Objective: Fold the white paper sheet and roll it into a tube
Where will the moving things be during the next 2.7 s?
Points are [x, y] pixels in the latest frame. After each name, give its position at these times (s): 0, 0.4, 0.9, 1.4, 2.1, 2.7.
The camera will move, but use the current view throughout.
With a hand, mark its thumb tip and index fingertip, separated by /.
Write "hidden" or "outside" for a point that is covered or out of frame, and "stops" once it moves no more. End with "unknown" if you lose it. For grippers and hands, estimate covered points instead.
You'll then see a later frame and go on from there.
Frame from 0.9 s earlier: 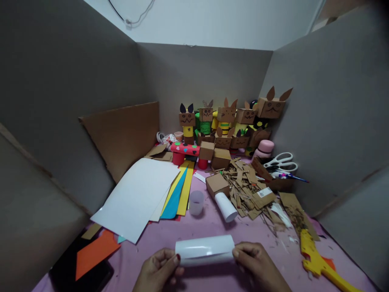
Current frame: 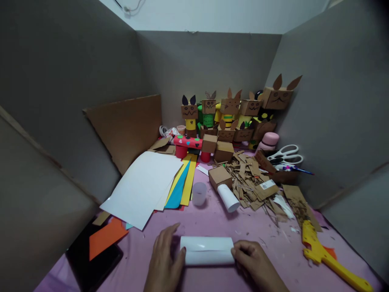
left hand: [181, 248]/[180, 227] [192, 259]/[209, 246] [197, 259]/[208, 247] [200, 253]/[208, 241] [197, 248]/[207, 234] [194, 246]/[202, 234]
right hand: [230, 248]/[236, 262] [229, 245]/[235, 260] [230, 239]/[234, 261] [228, 248]/[234, 260] [227, 243]/[234, 258] [227, 244]/[230, 257]

